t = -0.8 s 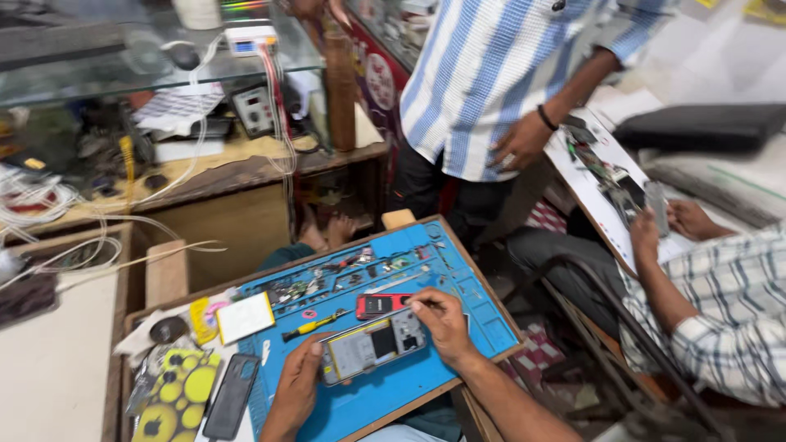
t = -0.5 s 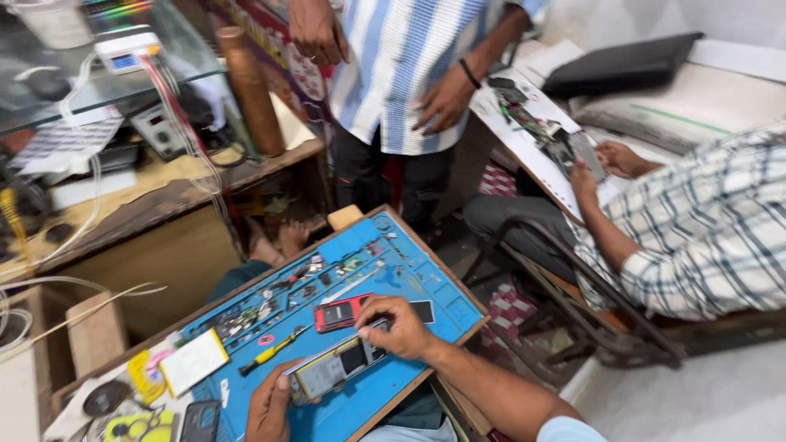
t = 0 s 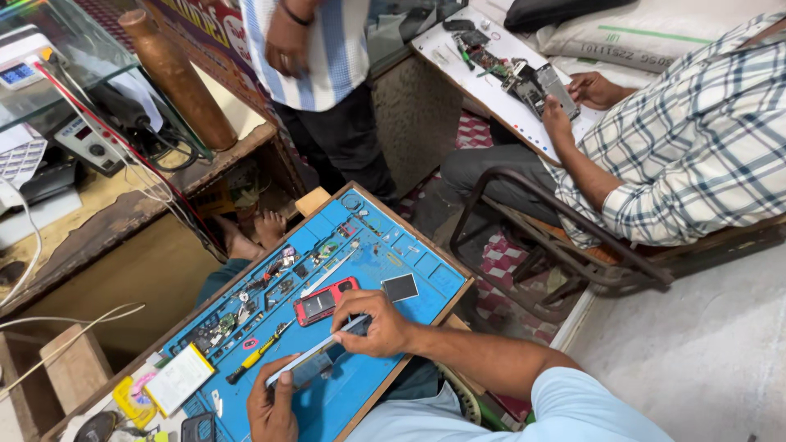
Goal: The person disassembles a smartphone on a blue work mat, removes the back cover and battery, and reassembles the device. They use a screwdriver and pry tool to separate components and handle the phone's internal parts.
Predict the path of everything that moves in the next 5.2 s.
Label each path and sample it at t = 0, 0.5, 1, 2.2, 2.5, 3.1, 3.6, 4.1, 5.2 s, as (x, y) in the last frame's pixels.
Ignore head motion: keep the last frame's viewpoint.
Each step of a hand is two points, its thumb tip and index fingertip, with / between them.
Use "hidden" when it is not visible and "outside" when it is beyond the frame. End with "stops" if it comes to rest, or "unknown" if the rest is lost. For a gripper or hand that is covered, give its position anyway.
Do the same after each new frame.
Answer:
opened grey smartphone: (317, 352) (312, 366) (289, 361) (307, 350) (317, 352) (288, 344) (307, 349) (317, 332) (330, 395)
left hand: (288, 371)/(296, 359) (301, 376)/(302, 366) (248, 390)/(260, 375) (252, 385)/(269, 370) (292, 383)/(284, 361) (287, 390)/(271, 361) (279, 376)/(278, 353) (331, 387)/(321, 359) (281, 395)/(293, 395)
right hand: (338, 341)/(337, 331) (336, 355)/(334, 343) (343, 327)/(335, 317) (351, 319)/(356, 328) (354, 318)/(349, 327) (374, 301)/(372, 289) (333, 339)/(326, 337) (345, 326)/(335, 324) (343, 364)/(342, 361)

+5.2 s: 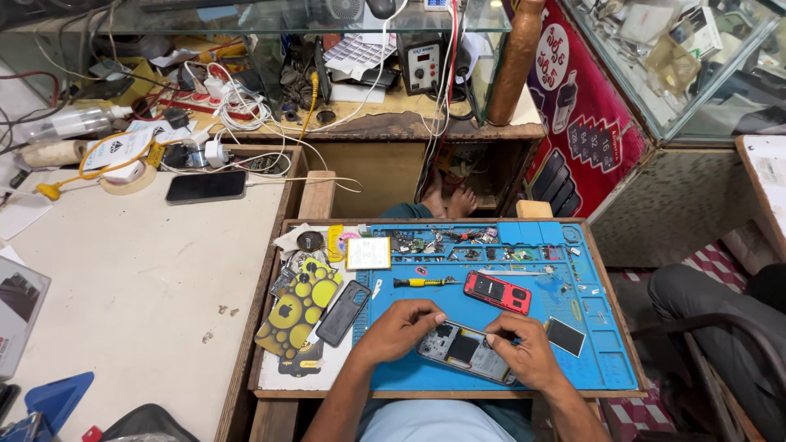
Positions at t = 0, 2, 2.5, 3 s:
opened grey smartphone: (467, 350) (450, 336) (459, 343) (449, 345)
right hand: (489, 339)/(487, 336) (473, 370)/(466, 310) (480, 378)/(472, 316) (473, 381)/(464, 318)

